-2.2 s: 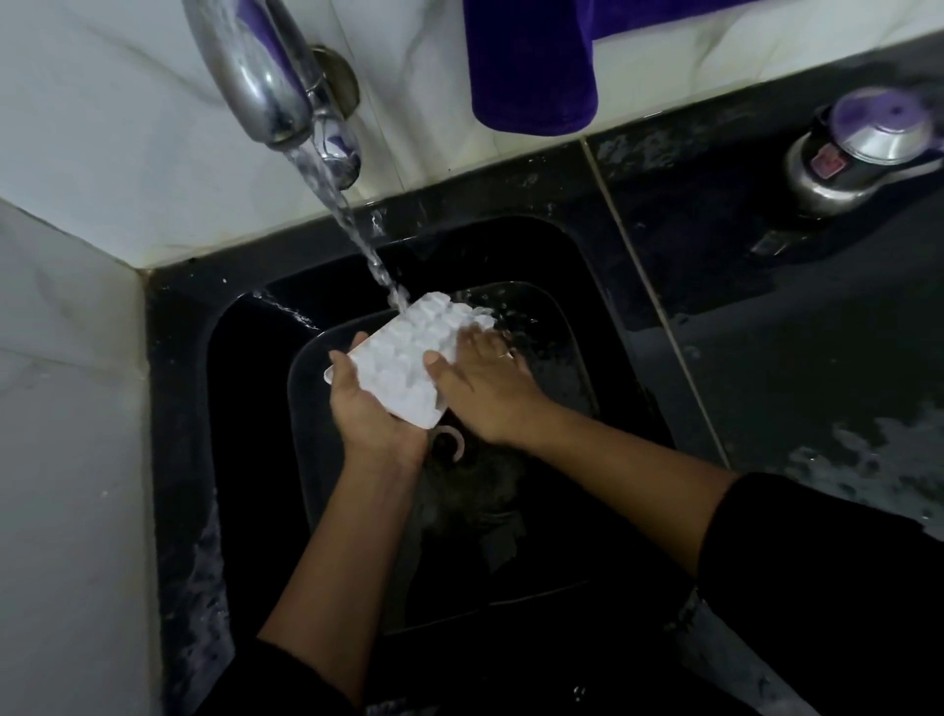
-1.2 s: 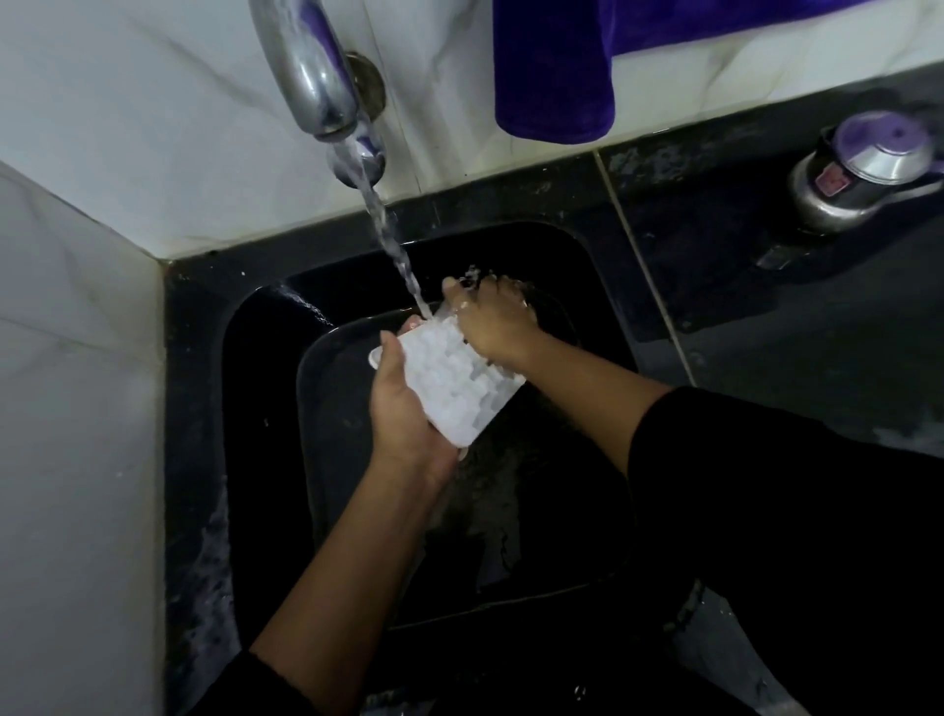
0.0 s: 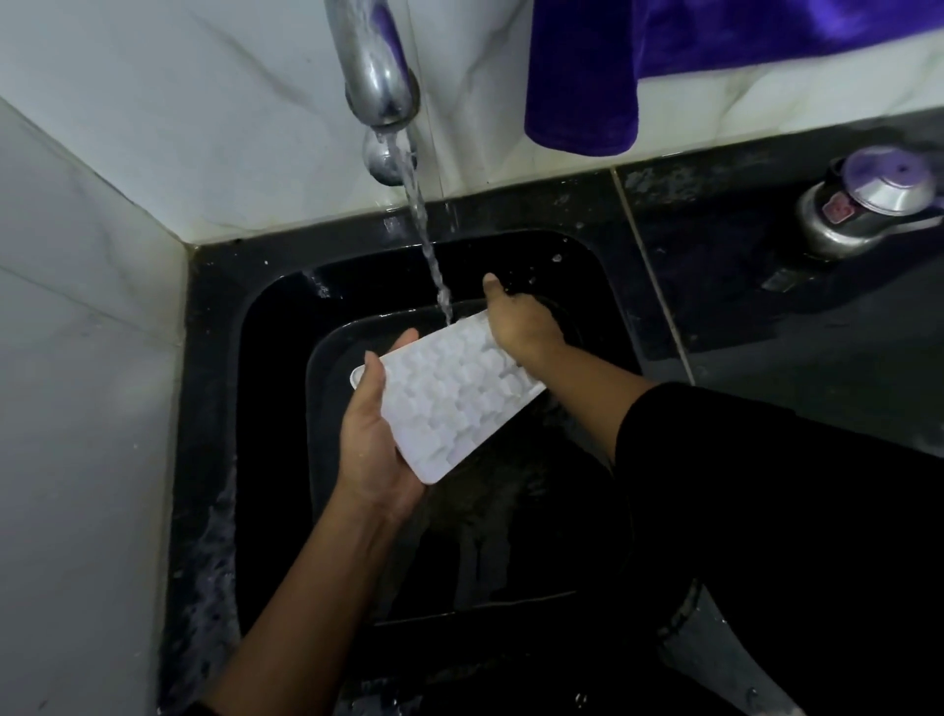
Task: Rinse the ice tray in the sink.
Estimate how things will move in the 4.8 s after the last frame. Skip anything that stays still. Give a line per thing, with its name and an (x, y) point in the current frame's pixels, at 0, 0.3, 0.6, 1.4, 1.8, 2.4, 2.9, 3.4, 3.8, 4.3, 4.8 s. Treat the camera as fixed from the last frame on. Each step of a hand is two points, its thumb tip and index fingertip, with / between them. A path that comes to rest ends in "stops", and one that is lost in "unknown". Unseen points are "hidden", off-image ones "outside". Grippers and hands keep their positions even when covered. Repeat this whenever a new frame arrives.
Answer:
white plastic ice tray: (454, 391) (438, 361) (440, 352) (426, 377) (434, 376) (401, 378) (411, 390) (389, 357) (430, 357) (398, 393) (395, 415)
left hand: (375, 358)/(421, 341) (367, 339)/(410, 330) (368, 336)/(409, 324) (322, 359)/(376, 338) (336, 374)/(397, 347) (293, 396)/(356, 356) (305, 406)/(369, 363) (278, 379)/(339, 341) (316, 356)/(378, 323) (286, 410)/(350, 380) (295, 420)/(357, 400)
right hand: (486, 277)/(502, 315) (408, 354)/(443, 318) (439, 409)/(428, 351) (467, 262)/(476, 316) (431, 324)/(488, 281) (360, 348)/(427, 307) (403, 325)/(465, 322) (381, 394)/(403, 329) (417, 389)/(437, 309) (470, 299)/(456, 308) (440, 291)/(452, 338)

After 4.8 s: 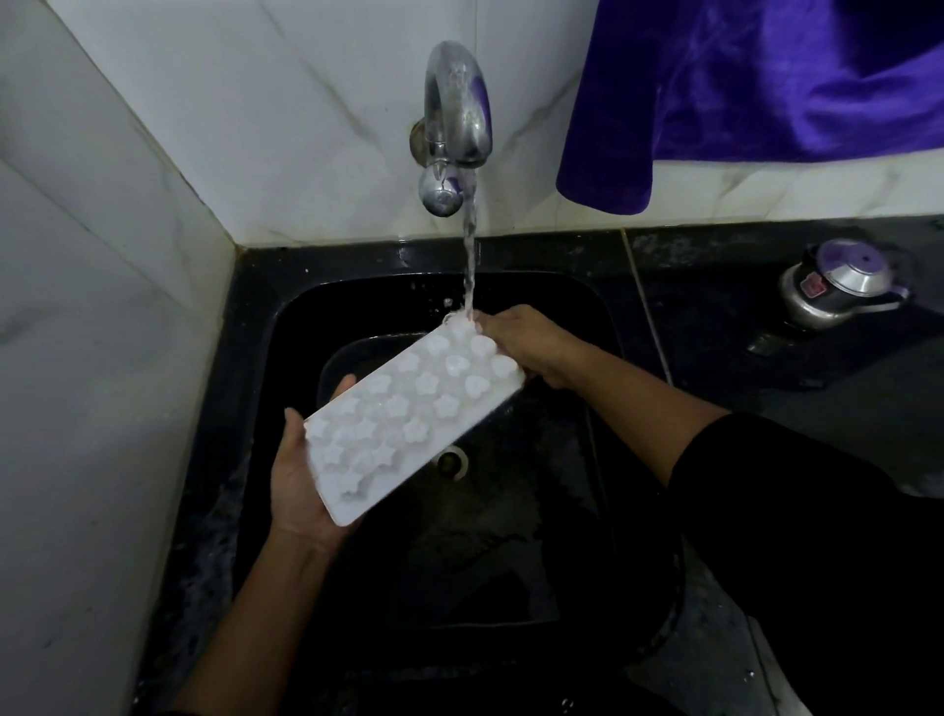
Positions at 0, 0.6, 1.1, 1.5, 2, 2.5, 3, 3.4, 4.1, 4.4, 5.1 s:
white plastic ice tray: (410, 418) (453, 377) (444, 367) (427, 368) (443, 374) (475, 372) (517, 342) (501, 391) (474, 371) (471, 393) (489, 390)
left hand: (319, 410)/(374, 402) (320, 352)/(384, 349) (427, 363)/(430, 348) (411, 360)/(408, 349) (422, 368)/(420, 351) (445, 347)/(461, 340) (476, 337)/(501, 344) (448, 336)/(464, 340) (389, 295)/(435, 305) (422, 349)/(489, 348) (432, 333)/(499, 336)
right hand: (467, 310)/(472, 354) (496, 342)/(489, 361) (486, 351)/(474, 370) (460, 342)/(452, 365) (470, 352)/(457, 367) (487, 339)/(486, 361) (530, 325)/(519, 330) (510, 355)/(508, 373) (482, 345)/(479, 348) (476, 362)/(499, 312) (443, 364)/(468, 327)

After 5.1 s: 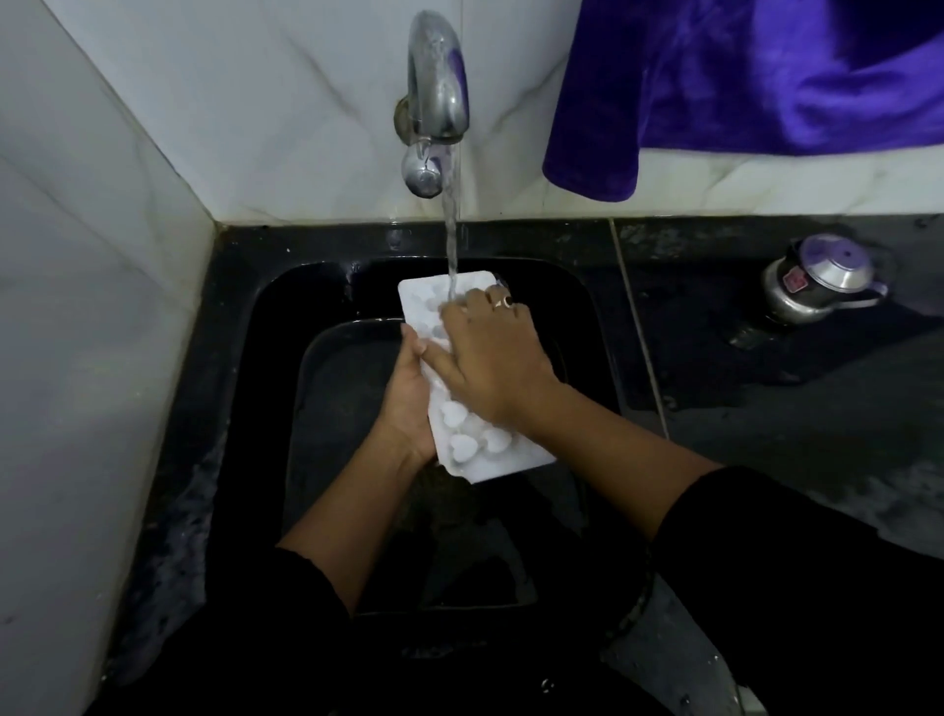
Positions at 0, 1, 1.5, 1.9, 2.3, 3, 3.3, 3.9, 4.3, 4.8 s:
white plastic ice tray: (469, 376) (439, 339) (407, 316) (399, 310) (420, 315) (405, 304) (392, 322) (513, 316) (391, 332) (449, 303)
left hand: (412, 317)/(481, 322) (385, 300)/(464, 301) (345, 287)/(420, 290) (333, 284)/(411, 282) (350, 286)/(424, 283) (281, 295)/(345, 280) (296, 342)/(314, 326) (404, 322)/(426, 310) (263, 320)/(303, 305) (320, 320)/(359, 304)
right hand: (422, 348)/(450, 312) (420, 357)/(445, 339) (407, 398)/(423, 347) (396, 398)/(419, 340) (418, 371)/(452, 378) (481, 332)/(487, 326) (474, 297)/(475, 275) (617, 319)/(610, 281) (499, 357)/(488, 320) (559, 296)/(543, 252)

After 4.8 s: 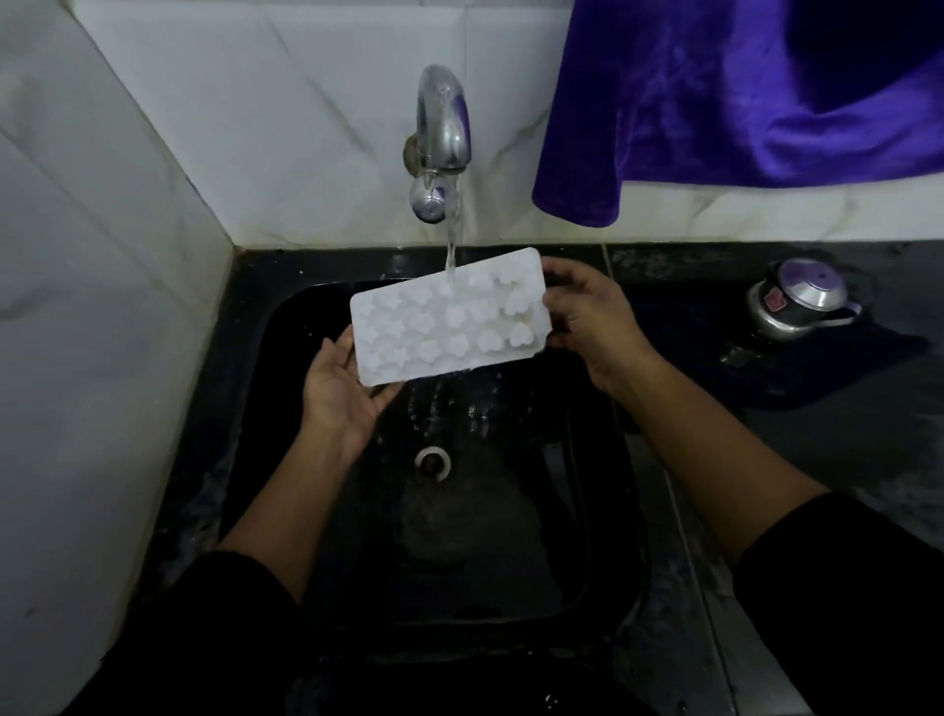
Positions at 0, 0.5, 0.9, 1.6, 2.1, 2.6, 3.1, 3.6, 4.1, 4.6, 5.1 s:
white plastic ice tray: (451, 317) (419, 348) (397, 365) (380, 355) (451, 322) (506, 325) (373, 351) (390, 364) (397, 377) (389, 373) (359, 319)
left hand: (332, 333)/(368, 320) (281, 335)/(327, 326) (311, 406)/(331, 388) (219, 332)/(292, 326) (322, 341)/(370, 339) (387, 328)/(422, 330) (271, 354)/(279, 340) (287, 371)/(296, 358) (291, 370)/(311, 360) (219, 330)/(303, 333) (180, 318)/(214, 295)
right hand: (553, 311)/(539, 271) (520, 369)/(514, 338) (482, 348)/(471, 322) (473, 367)/(467, 354) (530, 296)/(522, 268) (594, 315)/(584, 295) (458, 243)/(456, 264) (441, 192)/(435, 219) (486, 327)/(469, 348) (492, 311)/(460, 343) (481, 263)/(482, 273)

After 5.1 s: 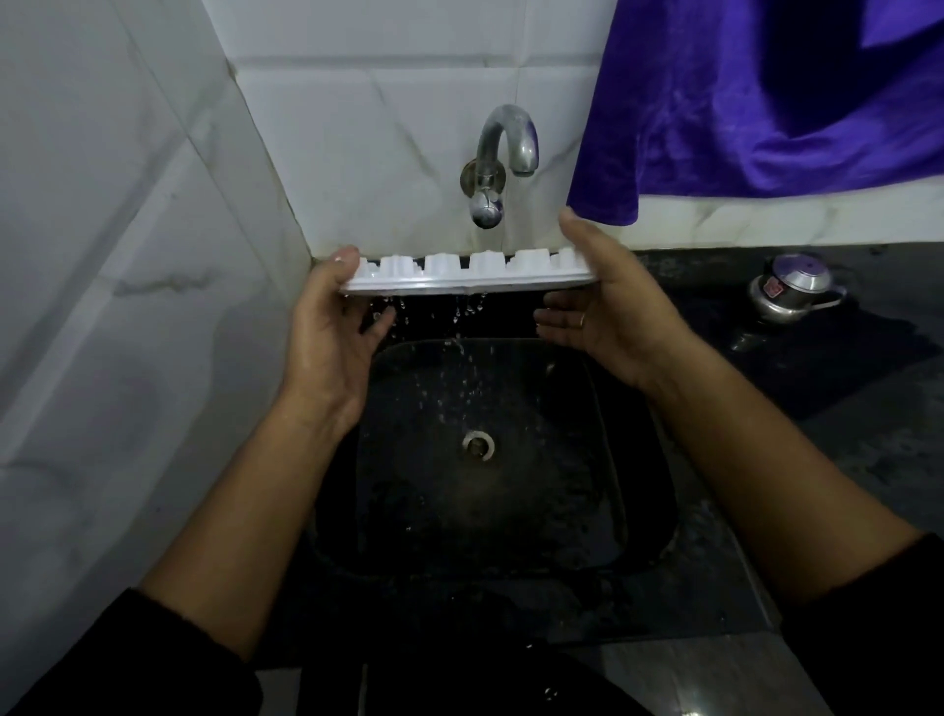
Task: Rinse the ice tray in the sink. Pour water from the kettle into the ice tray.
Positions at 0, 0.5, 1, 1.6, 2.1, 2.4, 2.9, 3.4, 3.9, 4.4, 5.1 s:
white plastic ice tray: (468, 273) (457, 330) (456, 407) (464, 358) (487, 427) (498, 435) (541, 420) (689, 423) (754, 408) (736, 417) (736, 417)
small steel kettle with lid: (791, 288) (791, 288) (791, 288) (791, 288) (791, 288) (791, 288) (791, 288) (791, 288) (791, 288) (791, 288) (809, 291)
left hand: (360, 265)/(363, 260) (365, 304)/(380, 313) (371, 396)/(382, 389) (368, 358)/(380, 347) (433, 409)/(446, 406) (464, 430)/(475, 431) (522, 442)/(548, 464) (762, 487)/(770, 495) (878, 440)/(811, 442) (857, 458)/(779, 442) (837, 456)/(767, 437)
right hand: (559, 226)/(548, 247) (524, 294)/(514, 312) (519, 391)/(509, 404) (555, 344)/(546, 335) (588, 365)/(572, 380) (607, 380)/(595, 406) (704, 414)/(683, 405) (861, 423)/(854, 438) (905, 392)/(904, 401) (892, 328)/(868, 325) (855, 294)/(875, 300)

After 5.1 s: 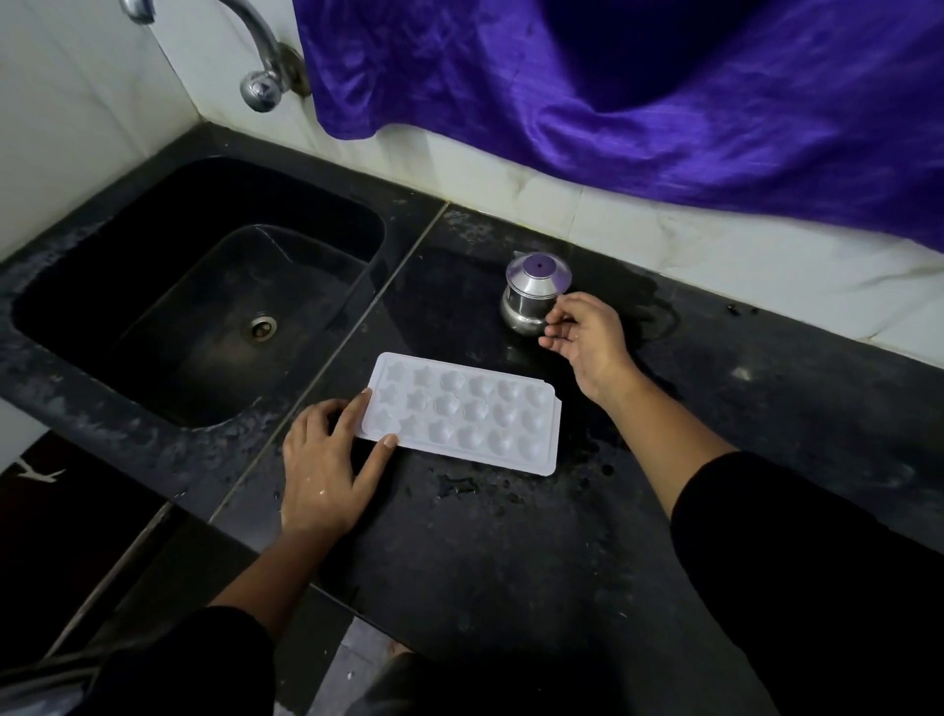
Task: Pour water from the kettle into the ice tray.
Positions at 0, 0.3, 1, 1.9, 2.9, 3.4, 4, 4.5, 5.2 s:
small steel kettle with lid: (535, 292) (578, 314) (572, 377) (589, 385) (593, 390) (613, 377) (554, 369) (579, 369) (535, 353)
left hand: (383, 433)/(360, 393) (372, 427)/(347, 392) (354, 408)/(338, 376) stops
right hand: (561, 308)/(557, 316) (629, 314)/(634, 337) (619, 360)/(626, 388) (609, 337)/(623, 389) (612, 344)/(617, 392) (657, 342)/(647, 368) (565, 322)/(581, 365) (595, 320)/(605, 364) (540, 304)/(556, 344)

